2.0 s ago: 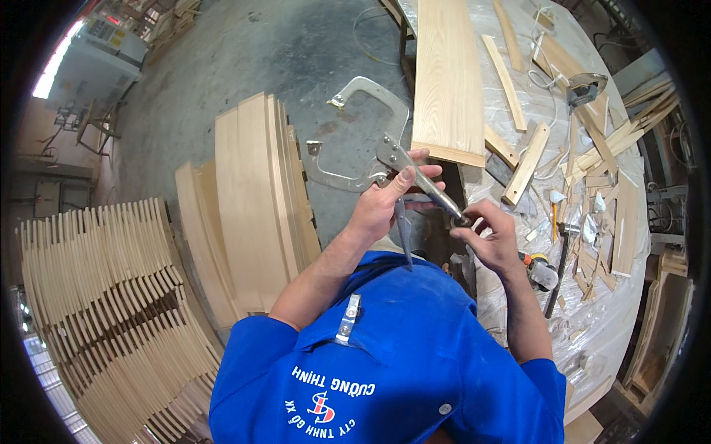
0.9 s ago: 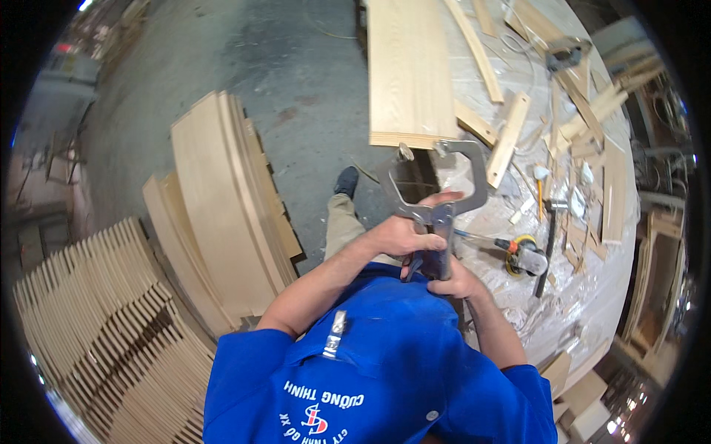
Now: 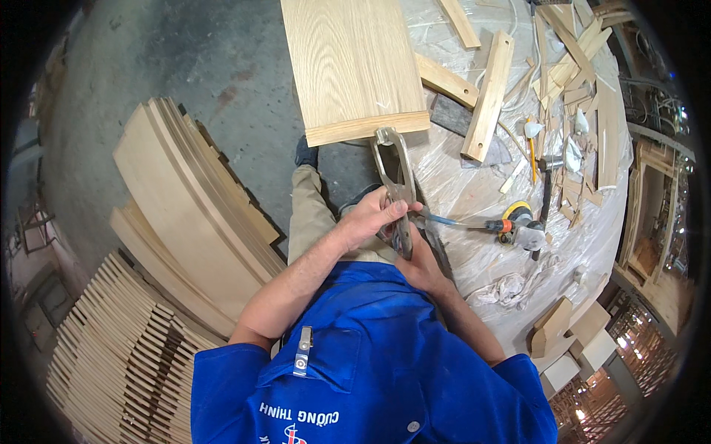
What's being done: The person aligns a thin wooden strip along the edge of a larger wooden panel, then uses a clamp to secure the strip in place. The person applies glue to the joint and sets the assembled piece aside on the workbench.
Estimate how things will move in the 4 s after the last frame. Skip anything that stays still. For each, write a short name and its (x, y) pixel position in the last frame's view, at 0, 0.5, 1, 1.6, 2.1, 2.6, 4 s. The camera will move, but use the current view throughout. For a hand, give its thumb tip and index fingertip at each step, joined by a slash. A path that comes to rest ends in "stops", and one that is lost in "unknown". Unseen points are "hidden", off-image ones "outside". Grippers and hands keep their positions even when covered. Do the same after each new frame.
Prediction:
metal locking C-clamp pliers: (398, 200) (396, 184) (392, 187) (305, 228) (263, 217) (299, 205) (428, 227)
short thin wooden strip: (367, 129) (367, 129) (367, 129) (367, 129) (367, 129) (367, 129) (403, 124)
left hand: (403, 202)/(410, 194) (401, 192)/(409, 179) (409, 209)/(408, 182) (307, 235)/(312, 202) (268, 231)/(272, 188) (312, 220)/(313, 179) (390, 135)/(396, 121)
right hand: (398, 257)/(390, 224) (387, 240)/(395, 225) (385, 239)/(394, 209) (358, 264)/(353, 242) (389, 237)/(391, 229) (418, 207)/(413, 239) (405, 260)/(400, 251)

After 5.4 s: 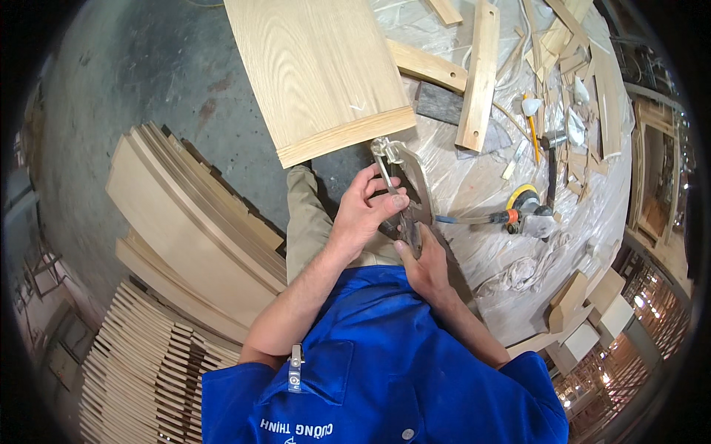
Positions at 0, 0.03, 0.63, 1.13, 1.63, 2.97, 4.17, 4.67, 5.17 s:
metal locking C-clamp pliers: (407, 209) (405, 208) (395, 189) (392, 188) (390, 187) (299, 239) (355, 236) (387, 232) (394, 204)
left hand: (402, 198)/(385, 165) (401, 196)/(385, 165) (390, 167)/(372, 147) (386, 162)/(380, 154) (383, 163)/(375, 145) (305, 257)/(312, 218) (323, 248)/(355, 222) (357, 188)/(357, 180) (376, 165)/(374, 151)
right hand: (400, 243)/(409, 222) (399, 242)/(408, 219) (387, 233)/(400, 211) (383, 226)/(397, 217) (381, 228)/(398, 192) (354, 270)/(341, 246) (372, 289)/(351, 259) (390, 282)/(378, 243) (385, 250)/(386, 223)

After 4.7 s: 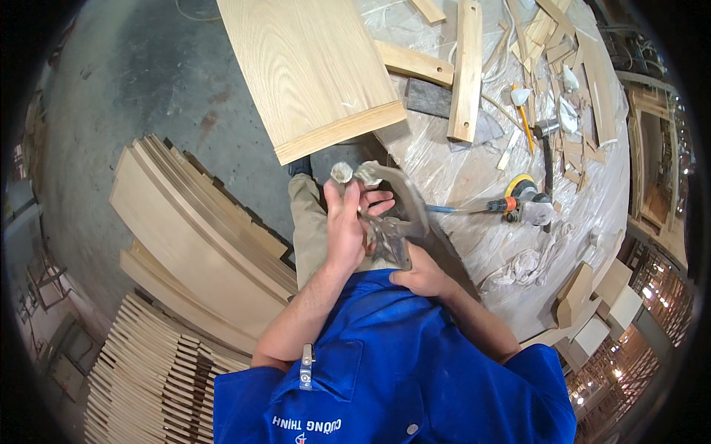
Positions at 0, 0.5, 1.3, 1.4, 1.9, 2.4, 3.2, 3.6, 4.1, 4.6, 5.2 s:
metal locking C-clamp pliers: (387, 228) (392, 200) (391, 198) (390, 198) (391, 195) (390, 190) (389, 189) (391, 188) (391, 185) stops
short thin wooden strip: (341, 131) (341, 131) (373, 117) (373, 116) (372, 117) (359, 125) (358, 127) (357, 127) (360, 124) (338, 133) (336, 135)
left hand: (355, 184)/(355, 177) (373, 162)/(371, 149) (355, 140)/(361, 118) (355, 140)/(362, 118) (354, 141)/(359, 119) (352, 139)/(351, 111) (352, 138)/(349, 113) (353, 138)/(348, 113) (354, 139)/(348, 113) (261, 148)/(264, 139) (302, 133)/(292, 123)
right hand: (392, 278)/(379, 240) (386, 247)/(385, 219) (388, 247)/(389, 215) (388, 247)/(388, 215) (388, 243)/(389, 212) (385, 237)/(388, 208) (378, 225)/(387, 205) (380, 224)/(389, 202) (381, 222)/(391, 208) (417, 208)/(431, 177) (388, 101)/(382, 104)

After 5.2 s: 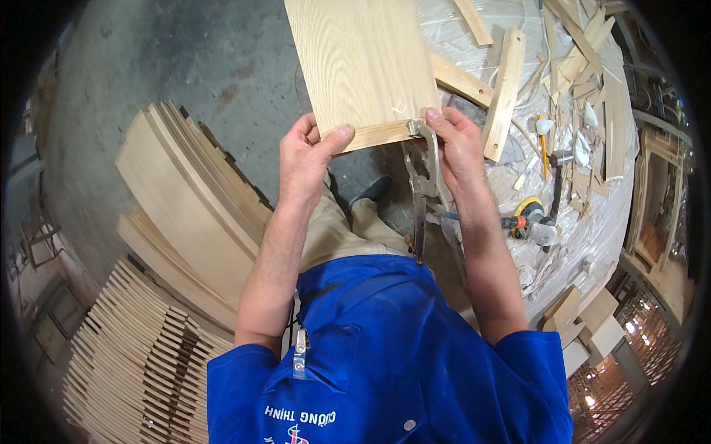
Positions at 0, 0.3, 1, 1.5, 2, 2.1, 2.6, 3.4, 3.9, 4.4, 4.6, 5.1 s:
metal locking C-clamp pliers: (423, 186) (418, 183) (403, 175) (425, 198) (430, 161) (426, 178) (423, 190) (429, 173) (442, 185) (442, 183) (447, 179) (451, 177)
large curved wooden panel: (359, 40) (350, 18) outside outside outside outside outside (352, 33) (340, 31) (348, 10) (351, 4) outside
short thin wooden strip: (378, 134) (377, 131) (360, 121) (386, 156) (386, 134) (387, 131) (389, 148) (379, 113) (392, 126) (391, 123) (392, 119) (395, 118)
left hand: (347, 127)/(336, 115) (346, 125)/(332, 108) (335, 115)/(326, 100) (345, 164)/(355, 141) (282, 117)/(295, 107) (257, 60)/(268, 53) unknown
right hand: (430, 111)/(422, 112) (427, 112)/(420, 113) (409, 100)/(406, 95) (442, 256)/(425, 262) (351, 132)/(356, 124) (347, 129)/(353, 123) (352, 150)/(360, 146) (243, 143)/(258, 155) (194, 125)/(209, 134) (195, 125)/(209, 134) (196, 127)/(209, 135) (200, 129)/(208, 137)

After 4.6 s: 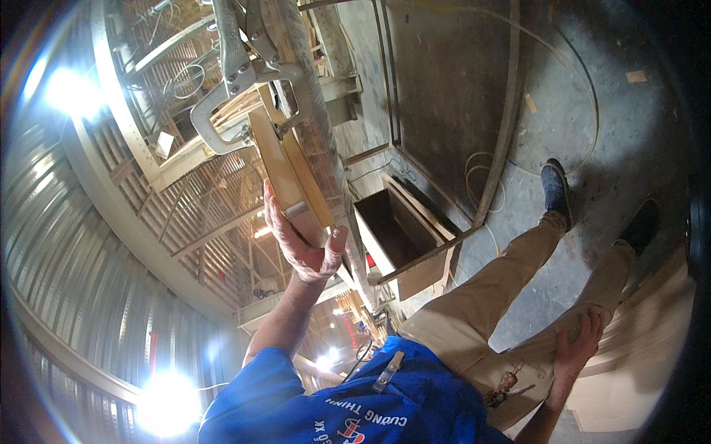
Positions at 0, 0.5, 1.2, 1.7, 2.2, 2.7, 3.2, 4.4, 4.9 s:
metal locking C-clamp pliers: (241, 73) (240, 74) (241, 75) (246, 75) (280, 74) (280, 74) (280, 74) (274, 74) (298, 63)
large curved wooden panel: (307, 222) (303, 223) (302, 225) (329, 217) (312, 227) (312, 227) (312, 227) (310, 209) (320, 219)
short thin wooden strip: (277, 161) (274, 161) (273, 163) (277, 161) (272, 157) (272, 157) (272, 157) (296, 160) (313, 158)
small white glue bottle: (241, 51) (241, 51) (241, 51) (241, 51) (241, 51) (241, 51) (255, 36) (354, 176) (329, 165)
left hand: (341, 233)/(266, 196) (341, 233)/(264, 198) (346, 240)/(262, 197) (343, 236)/(282, 202) (358, 226)/(321, 191) (357, 242)/(316, 201) (362, 247)/(322, 204) (362, 238)/(303, 206) (330, 214)/(291, 178)
right hand: (565, 330)/(586, 311) (564, 327)/(588, 313) (567, 330)/(590, 311) (570, 327)/(592, 310) (599, 289)/(610, 279) (236, 48)/(240, 38) (271, 28)/(277, 25) (373, 191)/(385, 163) (376, 177)/(394, 153)

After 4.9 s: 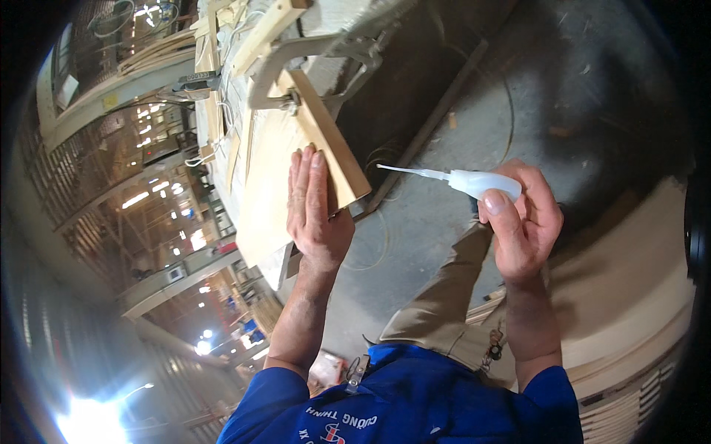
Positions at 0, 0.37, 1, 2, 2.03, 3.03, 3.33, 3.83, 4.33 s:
metal locking C-clamp pliers: (351, 42) (359, 52) (339, 50) (352, 52) (350, 53) (344, 56) (354, 69) (392, 76) (373, 79)
large curved wooden panel: (268, 194) (243, 224) (214, 237) (253, 193) (252, 193) (256, 193) (246, 217) (272, 222) (255, 246)
short thin wooden strip: (331, 138) (288, 158) (254, 149) (270, 150) (269, 150) (270, 152) (304, 172) (361, 169) (348, 163)
small white glue bottle: (482, 184) (421, 299) (190, 301) (249, 249) (249, 247) (247, 255) (418, 266) (560, 319) (593, 408)
left hand: (325, 194)/(315, 154) (273, 209)/(268, 166) (246, 204)/(230, 143) (259, 212)/(235, 156) (259, 211)/(234, 156) (260, 211)/(237, 158) (293, 219)/(291, 193) (369, 211)/(387, 206) (363, 227)/(359, 202)
right hand: (492, 196)/(492, 182) (468, 285)/(478, 254) (257, 279)/(259, 261) (284, 243)/(288, 227) (283, 243)/(287, 226) (288, 249)/(292, 229) (444, 262)/(460, 247) (576, 311)/(572, 301) (618, 354)/(638, 304)

